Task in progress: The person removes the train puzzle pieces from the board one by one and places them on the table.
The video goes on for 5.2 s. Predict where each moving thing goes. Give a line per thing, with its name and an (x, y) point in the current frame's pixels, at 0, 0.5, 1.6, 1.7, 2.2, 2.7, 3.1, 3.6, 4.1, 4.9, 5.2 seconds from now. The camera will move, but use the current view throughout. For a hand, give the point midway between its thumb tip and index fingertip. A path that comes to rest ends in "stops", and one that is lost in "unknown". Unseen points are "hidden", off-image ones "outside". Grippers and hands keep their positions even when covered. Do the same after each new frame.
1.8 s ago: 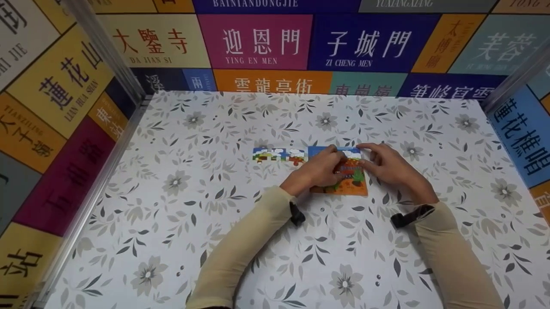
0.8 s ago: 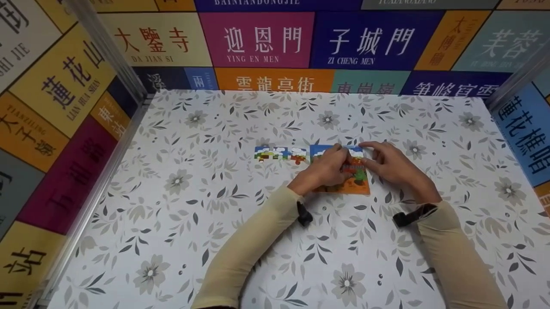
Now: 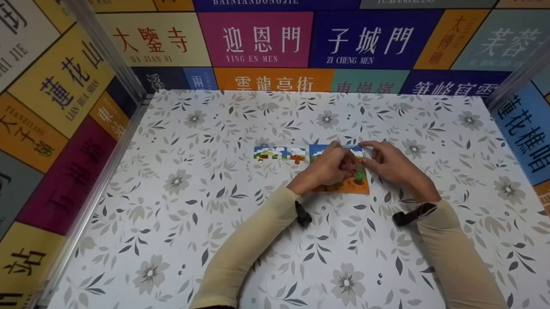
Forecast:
red-brown puzzle piece with green cactus edge: (357, 168) (357, 168) (357, 168) (357, 168) (356, 168) (353, 162) (340, 160) (320, 157) (302, 160) (298, 166) (298, 167)
left hand: (358, 163) (358, 165) (362, 165) (362, 166) (361, 165) (359, 161) (344, 159) (324, 158) (305, 159) (301, 166) (303, 169)

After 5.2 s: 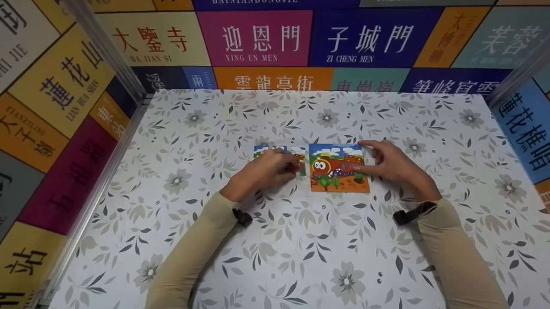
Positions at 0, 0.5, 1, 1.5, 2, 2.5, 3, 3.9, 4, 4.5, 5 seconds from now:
left hand: (303, 168) (304, 168) (307, 166) (323, 169) (336, 166) (339, 162) (340, 160) (338, 160) (337, 159) (335, 159) (341, 160)

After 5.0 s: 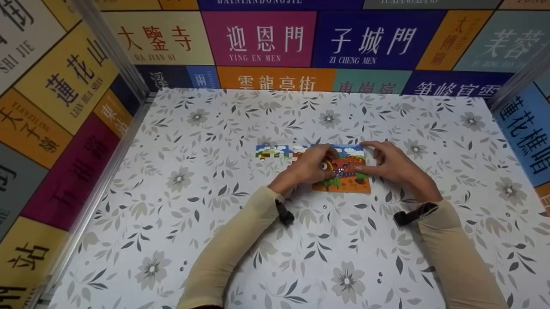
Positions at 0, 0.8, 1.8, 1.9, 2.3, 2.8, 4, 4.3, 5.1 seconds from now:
red and blue train body puzzle piece: (339, 164) (337, 160) (309, 143) (304, 145) (290, 149) (287, 159) (281, 166) stops
left hand: (342, 160) (342, 156) (311, 141) (306, 142) (294, 147) (287, 154) (282, 165) (283, 166) (293, 165)

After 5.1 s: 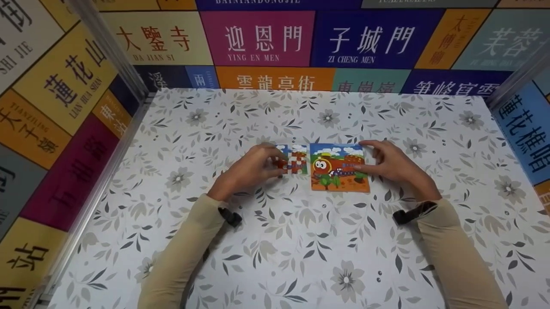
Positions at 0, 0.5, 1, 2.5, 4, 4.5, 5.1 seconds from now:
train face puzzle piece with cartoon eyes: (321, 166) (321, 166) (321, 166) (321, 163) (315, 151) (300, 152) (282, 152)
left hand: (292, 164) (316, 169) (327, 163) (329, 161) (321, 149) (302, 149) (284, 151)

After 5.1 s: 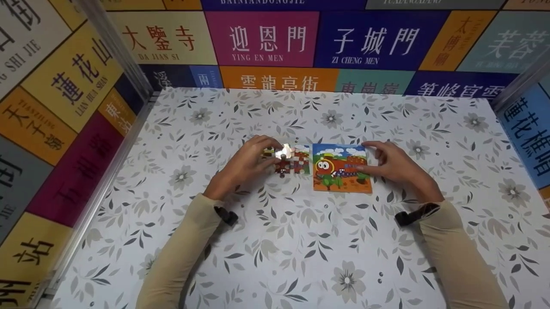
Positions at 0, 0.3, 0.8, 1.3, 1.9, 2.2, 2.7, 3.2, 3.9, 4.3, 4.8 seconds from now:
train face puzzle piece with cartoon eyes: (284, 152) (274, 155) (267, 161) (266, 164) stops
left hand: (286, 151) (278, 154) (270, 159) (268, 164) (266, 165) (266, 166) (266, 166) (279, 167) (322, 176) (337, 177) (351, 176)

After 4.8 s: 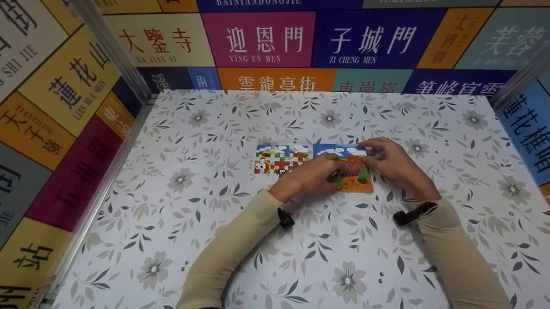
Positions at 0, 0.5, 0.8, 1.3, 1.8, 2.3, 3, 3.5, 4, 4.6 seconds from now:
orange ground corner puzzle piece: (363, 184) (363, 184) (363, 184) (362, 182) (362, 181) (362, 176) (344, 152) (323, 149) (309, 153) (303, 174)
left hand: (350, 176) (364, 178) (365, 177) (365, 172) (367, 173) (368, 168) (352, 153) (332, 148) (314, 149) (309, 168)

